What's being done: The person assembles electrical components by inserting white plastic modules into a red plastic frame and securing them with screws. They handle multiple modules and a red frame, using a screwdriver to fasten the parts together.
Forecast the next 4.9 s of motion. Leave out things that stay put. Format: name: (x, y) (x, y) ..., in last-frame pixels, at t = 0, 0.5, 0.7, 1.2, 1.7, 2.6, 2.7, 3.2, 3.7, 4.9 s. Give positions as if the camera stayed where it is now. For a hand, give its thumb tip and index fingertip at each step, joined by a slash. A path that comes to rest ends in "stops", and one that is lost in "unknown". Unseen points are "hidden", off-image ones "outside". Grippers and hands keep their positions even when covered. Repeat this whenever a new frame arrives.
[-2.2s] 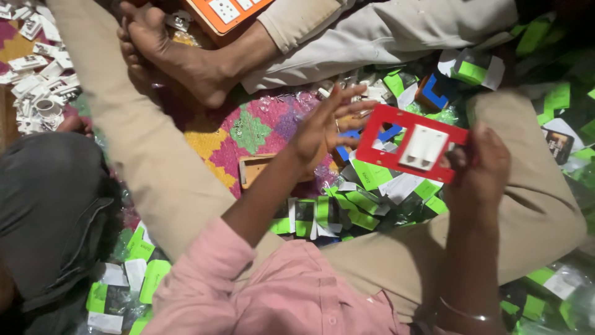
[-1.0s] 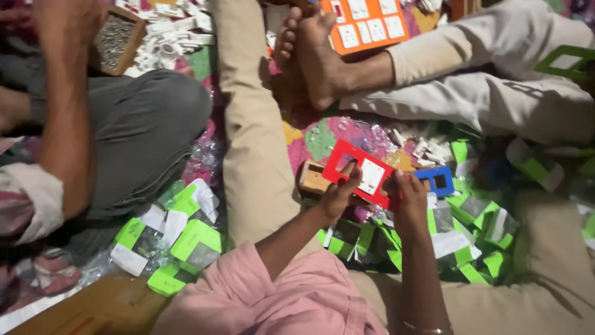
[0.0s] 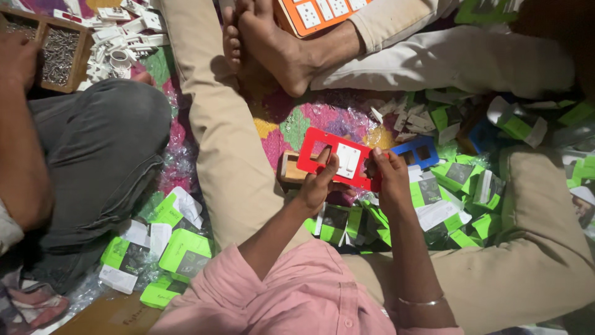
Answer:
red plastic frame with white switches: (340, 159) (335, 164) (336, 165) (339, 168) (301, 150) (312, 160) (315, 161) (332, 172) (336, 179) (271, 145)
white socket module: hidden hidden hidden hidden hidden (415, 156) (404, 170) (380, 193) (363, 200) (306, 155)
left hand: (332, 157)/(344, 139) (323, 166)/(335, 141) (339, 170)/(339, 142) (355, 185)/(347, 148) (312, 158)/(302, 130) (327, 177)/(318, 143) (327, 182)/(316, 139) (339, 194)/(336, 145) (356, 208)/(349, 155) (300, 163)/(273, 123)
right hand: (378, 149)/(371, 160) (380, 161)/(377, 155) (380, 159)/(376, 154) (370, 164)/(367, 155) (531, 172)/(512, 169) (430, 171)/(426, 162) (417, 187)/(416, 177) (396, 191)/(392, 181) (373, 192)/(383, 175) (377, 173)/(381, 167)

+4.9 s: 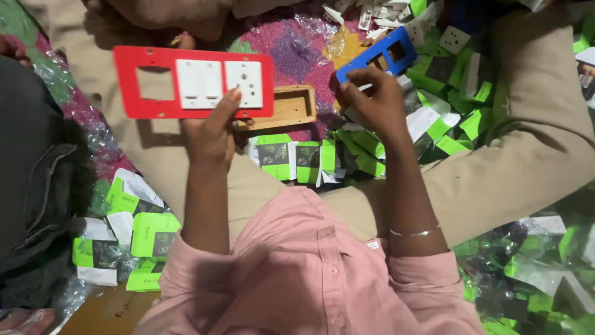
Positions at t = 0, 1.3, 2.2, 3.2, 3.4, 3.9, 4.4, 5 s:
red plastic frame with white switches: (194, 83) (123, 97) (124, 96) (141, 92) (154, 89) (195, 96) (247, 110) (259, 107)
white socket module: (244, 85) (175, 85) (176, 85) (189, 83) (201, 82) (243, 92) (290, 109) (294, 107)
small metal screw: hidden hidden hidden hidden hidden (292, 41) (293, 101) (294, 95)
left hand: (237, 97)/(189, 51) (168, 99)/(106, 54) (167, 94)/(107, 50) (182, 95)/(124, 50) (189, 95)/(137, 46) (231, 107)/(186, 58) (280, 121)/(246, 70) (290, 118)/(279, 97)
right hand: (342, 84)/(346, 75) (274, 21)/(290, 5) (267, 21)/outside (286, 55)/(280, 37) (281, 45)/(279, 45) (295, 45)/(292, 34) (299, 107)/(299, 94) (297, 98)/(297, 86)

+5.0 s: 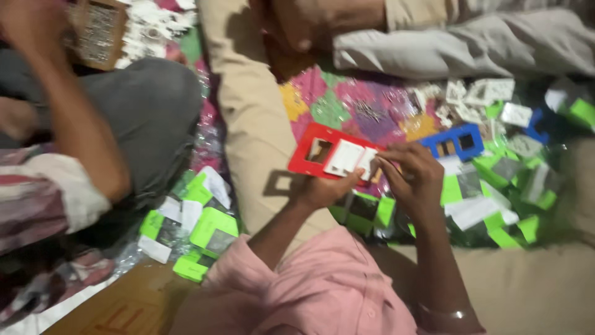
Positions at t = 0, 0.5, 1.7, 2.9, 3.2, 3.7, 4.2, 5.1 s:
red plastic frame with white switches: (340, 156) (340, 151) (349, 157) (320, 138) (286, 126) (295, 130) (306, 133) (319, 141)
white socket module: (369, 165) (368, 162) (372, 171) (354, 151) (320, 128) (329, 134) (342, 138) (356, 145)
small metal screw: hidden hidden hidden hidden hidden hidden (383, 136) (350, 161)
left hand: (363, 173)/(359, 154) (361, 167)/(354, 130) (368, 180)/(363, 135) (341, 157)/(336, 148) (311, 139)/(283, 101) (319, 141)/(294, 103) (327, 150)/(310, 110) (342, 156)/(323, 111)
right hand: (378, 159)/(382, 150) (378, 161)/(380, 153) (386, 171)/(387, 164) (405, 143)/(403, 136) (381, 117)/(382, 112) (378, 112)/(380, 113) (387, 143)/(389, 138) (354, 166)/(359, 162)

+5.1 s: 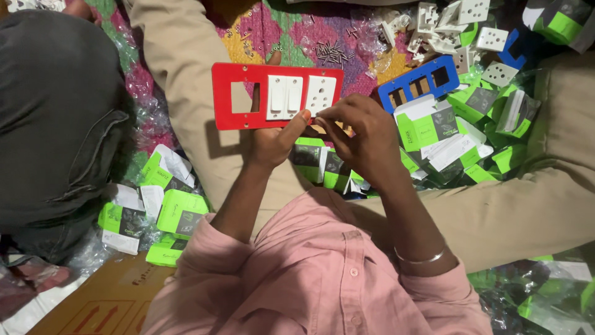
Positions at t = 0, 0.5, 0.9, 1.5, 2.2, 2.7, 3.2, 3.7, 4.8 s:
red plastic frame with white switches: (278, 97) (288, 96) (294, 89) (303, 92) (293, 92) (318, 103) (320, 109) (241, 53) (243, 57)
white socket module: (321, 96) (326, 95) (327, 87) (336, 94) (331, 95) (364, 99) (357, 101) (244, 32) (235, 18)
left hand: (306, 112)/(276, 59) (310, 113)/(308, 96) (314, 107)/(295, 58) (319, 112)/(302, 57) (315, 111)/(302, 73) (343, 170)/(366, 140) (326, 144)/(365, 120) (250, 83)/(230, 31) (241, 69)/(224, 22)
right hand: (320, 122)/(324, 115) (328, 122)/(326, 114) (328, 113)/(330, 108) (334, 114)/(334, 92) (330, 117)/(329, 88) (376, 115)/(370, 96) (379, 112)/(367, 99) (399, 74)/(382, 76) (277, 47)/(285, 48)

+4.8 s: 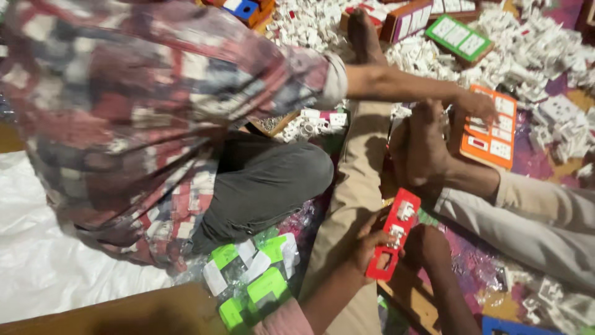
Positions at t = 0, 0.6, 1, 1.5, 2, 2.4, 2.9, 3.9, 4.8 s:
red plastic frame with white switches: (394, 234) (393, 232) (392, 233) (393, 233) (409, 250) (430, 283) (440, 311) (439, 321) (439, 319)
white socket module: (405, 211) (405, 210) (405, 210) (405, 211) (422, 225) (449, 261) (459, 294) (459, 306) (459, 305)
small metal nut: hidden hidden hidden hidden hidden hidden (487, 331) (472, 318) (475, 318)
left hand: (390, 240)/(394, 207) (392, 235)/(397, 204) (391, 236)/(396, 203) (390, 236)/(396, 204) (409, 256)/(415, 227) (414, 269)/(425, 241) (423, 312)/(445, 282) (419, 320)/(441, 291) (421, 319)/(443, 290)
right hand: (408, 235)/(413, 239) (406, 228)/(410, 223) (403, 238)/(406, 234) (401, 244)/(406, 237) (462, 303)/(463, 294) (500, 327)/(502, 317) outside/(492, 330) (473, 326)/(482, 321) (472, 325)/(483, 322)

